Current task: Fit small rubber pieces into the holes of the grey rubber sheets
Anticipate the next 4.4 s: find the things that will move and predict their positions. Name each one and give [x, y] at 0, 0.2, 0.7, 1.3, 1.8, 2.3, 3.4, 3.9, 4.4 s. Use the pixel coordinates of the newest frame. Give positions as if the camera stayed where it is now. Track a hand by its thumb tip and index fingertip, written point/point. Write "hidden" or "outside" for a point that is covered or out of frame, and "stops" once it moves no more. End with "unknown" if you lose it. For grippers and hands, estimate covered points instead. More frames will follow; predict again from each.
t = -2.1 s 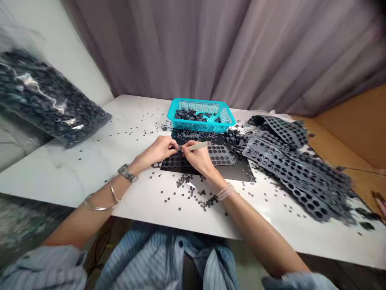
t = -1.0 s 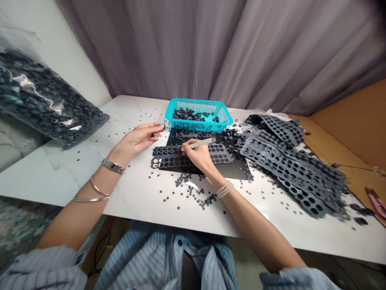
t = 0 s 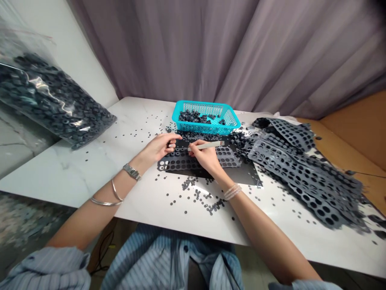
white pen-shaped tool: [208, 145] [206, 146] [201, 146] [222, 144] [222, 144] [216, 145] [204, 148] [209, 146] [213, 146]
left hand: [180, 137]/[180, 139] [184, 150]/[185, 147] [184, 149]/[184, 150] [176, 135]/[178, 132] [202, 86]/[200, 95] [176, 125]/[184, 124] [184, 147]/[185, 151] [182, 136]/[181, 137] [181, 134]/[184, 134]
right hand: [190, 144]/[190, 150] [190, 145]/[189, 152] [188, 146]/[187, 152] [204, 142]/[204, 146] [206, 139]/[205, 146] [197, 141]/[197, 147] [190, 146]/[190, 153] [192, 142]/[191, 149] [194, 142]/[194, 147]

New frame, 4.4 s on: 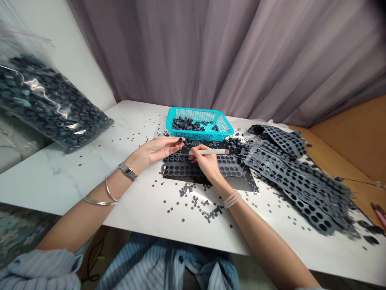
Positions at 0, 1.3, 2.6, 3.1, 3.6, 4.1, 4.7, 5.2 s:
white pen-shaped tool: [210, 151] [213, 152] [200, 155] [196, 156] [210, 152] [210, 151] [201, 153] [197, 151]
left hand: [180, 139]/[183, 139] [179, 140]/[182, 137] [177, 158]/[180, 157] [175, 160]/[177, 164] [180, 141]/[181, 138] [179, 133]/[179, 137] [179, 152]/[181, 154] [177, 157]/[179, 159]
right hand: [192, 147]/[192, 153] [193, 148]/[193, 154] [184, 154]/[184, 161] [183, 156]/[183, 162] [191, 147]/[191, 153] [191, 148]/[191, 152] [184, 151]/[185, 158] [183, 152]/[183, 158]

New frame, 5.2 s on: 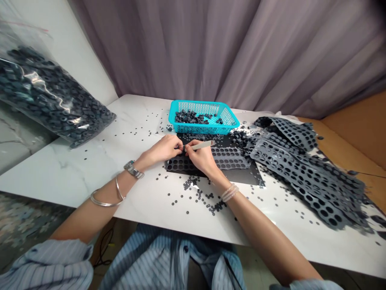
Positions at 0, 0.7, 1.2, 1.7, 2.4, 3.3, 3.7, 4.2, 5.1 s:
white pen-shaped tool: [201, 145] [213, 144] [211, 145] [202, 148] [197, 152] [211, 147] [213, 148] [214, 149] [230, 141]
small black rubber pieces: hidden [178, 132] [174, 135] hidden hidden [179, 130] [177, 131] [178, 122] [180, 108]
left hand: [181, 151]/[183, 153] [180, 131]/[182, 129] [177, 129]/[176, 126] [176, 149]/[176, 151] [175, 155]/[177, 149] [177, 130]/[179, 126] [177, 126]/[178, 125] [184, 131]/[182, 132] [186, 94]/[190, 99]
right hand: [187, 146]/[187, 152] [194, 140]/[194, 145] [192, 141]/[192, 146] [184, 148]/[184, 154] [182, 150]/[182, 158] [194, 143]/[193, 148] [194, 144]/[194, 149] [197, 139]/[195, 145] unknown

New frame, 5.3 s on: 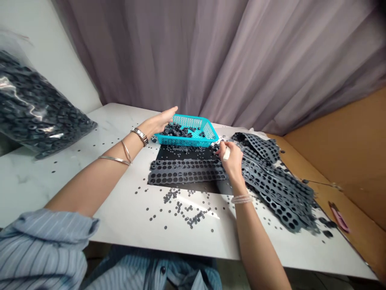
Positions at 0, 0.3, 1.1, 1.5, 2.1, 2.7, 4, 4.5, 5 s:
white pen-shaped tool: [212, 152] [217, 150] [183, 158] [179, 159] [187, 158] [180, 162] [172, 165] [209, 154] [195, 161]
left hand: [178, 106]/[178, 112] [168, 138]/[171, 138] [159, 162]/[161, 163] [159, 160]/[161, 163] [161, 155]/[162, 154] [150, 167]/[156, 169] [150, 167]/[153, 170] [165, 168]/[169, 166] [168, 168]/[173, 166]

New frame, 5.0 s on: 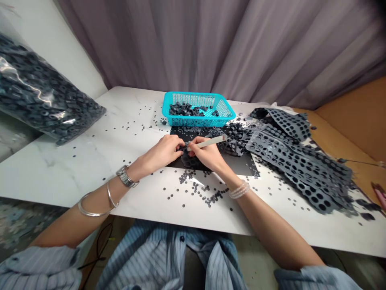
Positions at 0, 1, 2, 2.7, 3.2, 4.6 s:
white pen-shaped tool: [209, 142] [202, 143] [203, 143] [206, 146] [254, 129] [200, 142]
grey perforated rubber sheet: [208, 150] [218, 143] [217, 143] [215, 141] [211, 144] [214, 142]
left hand: [181, 151]/[185, 149] [181, 150]/[182, 153] [182, 148]/[183, 151] [182, 140]/[182, 138] [180, 146]/[183, 144] [180, 148]/[181, 151]
right hand: [190, 144]/[191, 150] [190, 146]/[189, 152] [191, 147]/[190, 153] [193, 132]/[188, 139] [251, 117]/[257, 120] [184, 142]/[185, 150]

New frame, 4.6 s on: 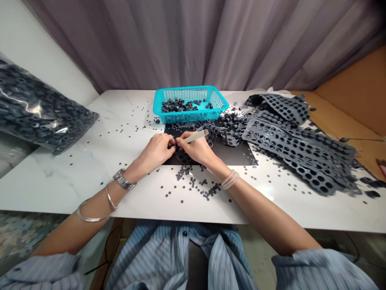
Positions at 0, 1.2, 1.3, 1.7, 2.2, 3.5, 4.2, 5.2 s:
white pen-shaped tool: [194, 137] [206, 136] [204, 135] [225, 124] [230, 145] [293, 123] outside [234, 149]
grey perforated rubber sheet: [208, 135] [193, 147] [193, 147] [203, 139] [198, 138] [271, 138] hidden hidden
dark grey studded rubber sheet: hidden hidden hidden hidden hidden [308, 121] [293, 39] [197, 157]
left hand: [174, 146]/[177, 148] [167, 126]/[167, 128] [166, 126]/[167, 128] [179, 100]/[174, 87] [178, 155]/[175, 156] [213, 111]/[213, 113] [203, 117]/[203, 117] [179, 166]/[178, 158]
right hand: [178, 139]/[179, 146] [191, 119]/[186, 129] [191, 120]/[187, 130] [215, 109]/[212, 121] [230, 137]/[227, 137] [303, 116]/[297, 117] outside [237, 146]/[232, 145]

